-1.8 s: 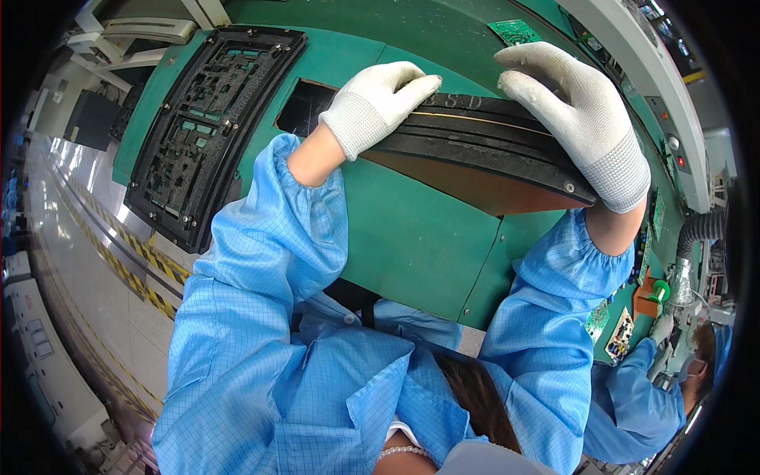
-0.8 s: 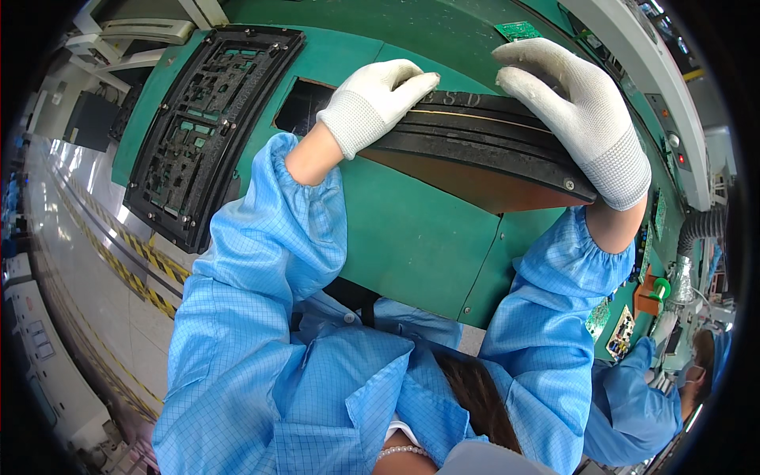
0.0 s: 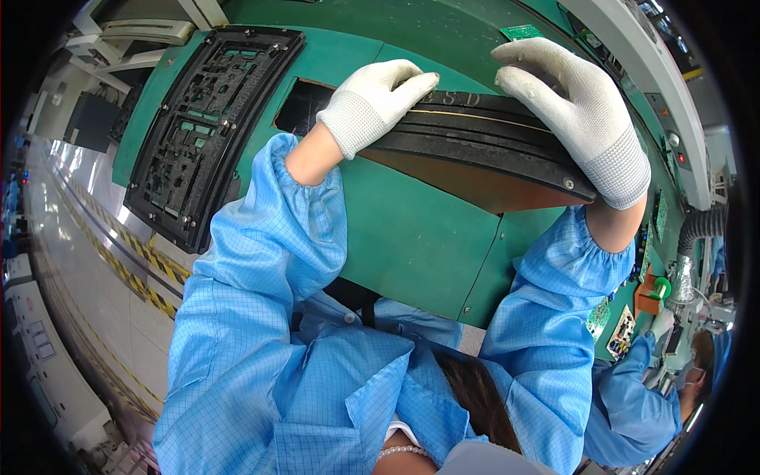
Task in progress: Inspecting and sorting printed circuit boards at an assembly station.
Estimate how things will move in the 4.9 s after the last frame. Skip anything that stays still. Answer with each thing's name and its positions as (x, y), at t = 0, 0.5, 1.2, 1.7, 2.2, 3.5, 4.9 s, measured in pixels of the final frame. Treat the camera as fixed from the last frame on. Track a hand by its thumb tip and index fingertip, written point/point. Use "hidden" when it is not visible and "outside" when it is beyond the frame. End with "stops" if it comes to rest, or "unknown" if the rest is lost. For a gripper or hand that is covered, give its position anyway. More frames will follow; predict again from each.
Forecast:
black PCB carrier tray: hidden hidden outside outside outside (187, 132) (191, 144)
green and cream circuit board: hidden hidden outside outside outside (205, 84) (202, 101)
green and cream circuit board: hidden hidden outside outside outside (163, 176) (165, 185)
left hand: (436, 81)/(422, 82) (436, 81)/(422, 82) (433, 82)/(419, 86) outside/(357, 1) outside (123, 168)/(126, 163) (192, 259)/(170, 241)

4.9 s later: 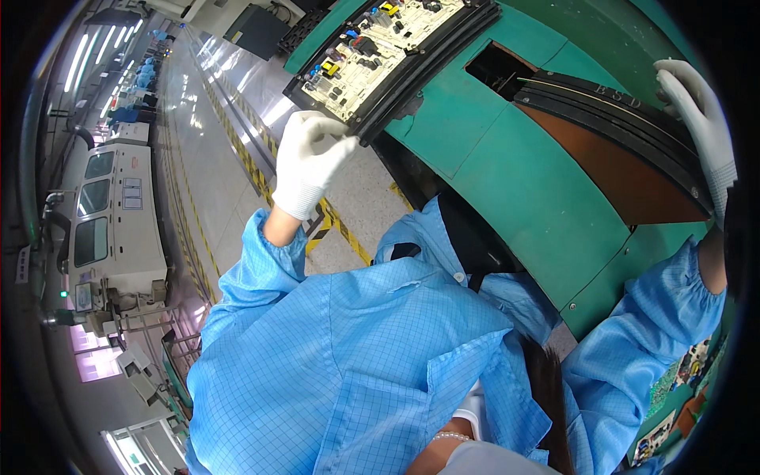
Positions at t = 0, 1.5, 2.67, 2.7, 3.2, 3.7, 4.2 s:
black PCB carrier tray: (382, 57) (384, 54) (400, 54) stops
green and cream circuit board: (410, 21) (412, 18) (434, 11) stops
green and cream circuit board: (350, 77) (353, 76) (410, 64) stops
left hand: (349, 147)/(335, 124) (303, 80)/(297, 69) (397, 47)/(388, 34) (403, 55)/(392, 39) (429, 51)/(407, 34) (467, 31)/outside outside
right hand: (666, 78)/(660, 69) (661, 74)/(656, 68) (659, 74)/(658, 74) (659, 74)/(658, 75) (662, 72)/(663, 79) (664, 75)/(665, 86) (663, 76)/(664, 87)

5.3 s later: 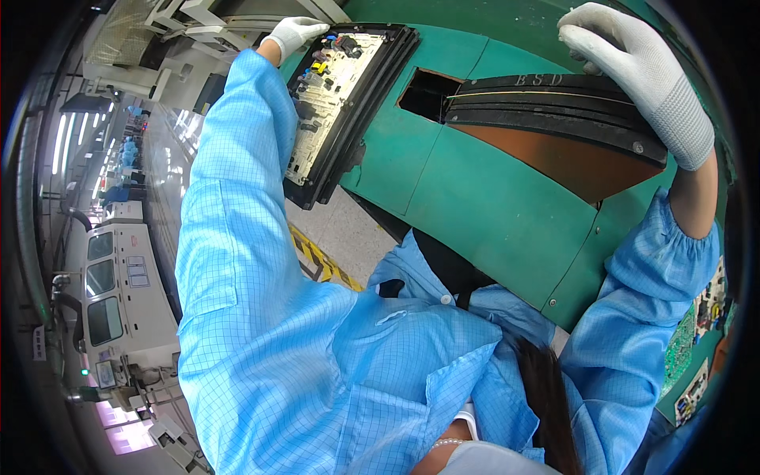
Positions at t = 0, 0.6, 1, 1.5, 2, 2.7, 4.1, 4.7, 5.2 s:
green and cream circuit board: (344, 63) (344, 63) (344, 63) (344, 63) (344, 63) (343, 64) (344, 60) (316, 15) (481, 29)
green and cream circuit board: (311, 138) (311, 138) (311, 138) (311, 138) (311, 138) (298, 147) (303, 144) (270, 152) (397, 178)
left hand: (326, 28)/(320, 25) (325, 37)/(321, 26) (328, 31)/(319, 21) (301, 64)/(301, 55) (310, 118)/(299, 101) (319, 80)/(304, 71) (318, 77)/(305, 72) (288, 40)/(282, 10) (430, 66)/(445, 41)

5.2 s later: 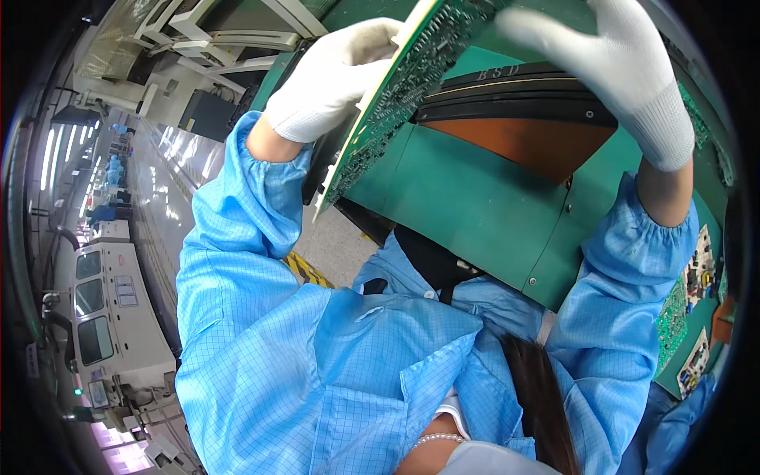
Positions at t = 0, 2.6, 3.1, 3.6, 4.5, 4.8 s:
green and cream circuit board: (437, 30) (532, 51) (535, 52) (532, 55) (526, 163) (270, 27)
green and cream circuit board: (362, 148) (420, 77) (430, 86) (431, 86) (449, 120) (351, 103)
left hand: (396, 66)/(410, 45) (433, 60)/(444, 43) (447, 74)/(456, 48) (446, 84)/(448, 43) (455, 155)/(472, 135) (319, 102)/(300, 79)

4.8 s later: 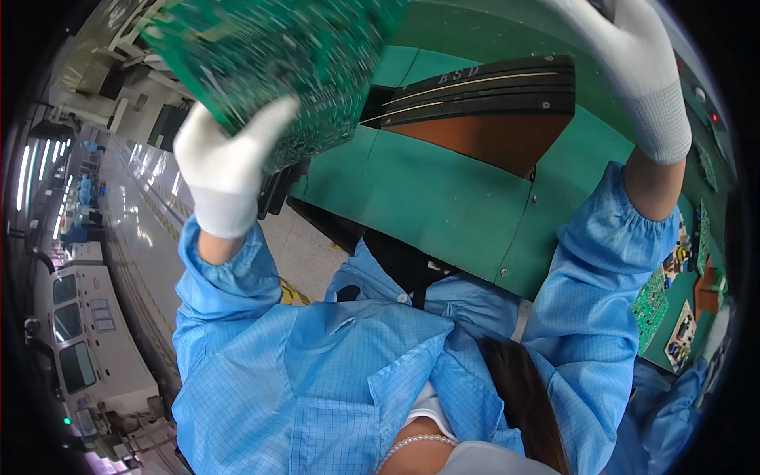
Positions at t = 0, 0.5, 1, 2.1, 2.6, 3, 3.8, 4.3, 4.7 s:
green and cream circuit board: (243, 36) (279, 56) (391, 53) (368, 73) (324, 176) (415, 192) (396, 35) (407, 38) (432, 43)
green and cream circuit board: (318, 107) (459, 115) (509, 23) (493, 49) (380, 183) (519, 233) (633, 95) (572, 49) (572, 49)
left hand: (288, 107)/(269, 86) (305, 60)/(314, 37) (405, 172)/(412, 156) (413, 174)/(416, 161) (432, 260)/(440, 236) (428, 219)/(437, 138) (373, 27)/(378, 13) (376, 29)/(392, 17) (402, 32)/(426, 19)
right hand: outside (387, 41)/(406, 22) (453, 6)/outside (429, 29)/(436, 4) (534, 221)/(502, 149) (595, 252)/(596, 195) (648, 67)/(646, 75) (602, 28)/(612, 33) (493, 24)/(485, 33)

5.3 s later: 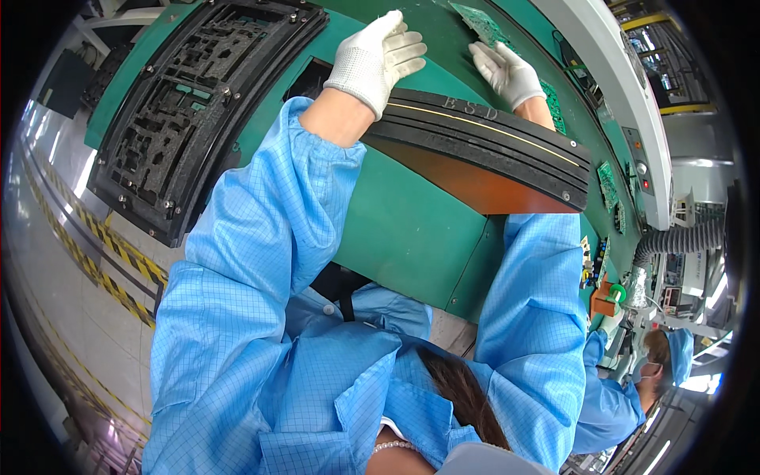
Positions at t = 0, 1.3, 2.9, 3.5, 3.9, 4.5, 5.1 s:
green and cream circuit board: (479, 23) (526, 56) stops
left hand: (392, 16)/(406, 26) (459, 88)/(446, 84) stops
right hand: (498, 44)/(481, 46) (517, 103)/(517, 101) (476, 79)/(476, 77) (477, 76)/(476, 75) (479, 76)/(480, 74) (482, 75)/(484, 76) (482, 75)/(486, 76)

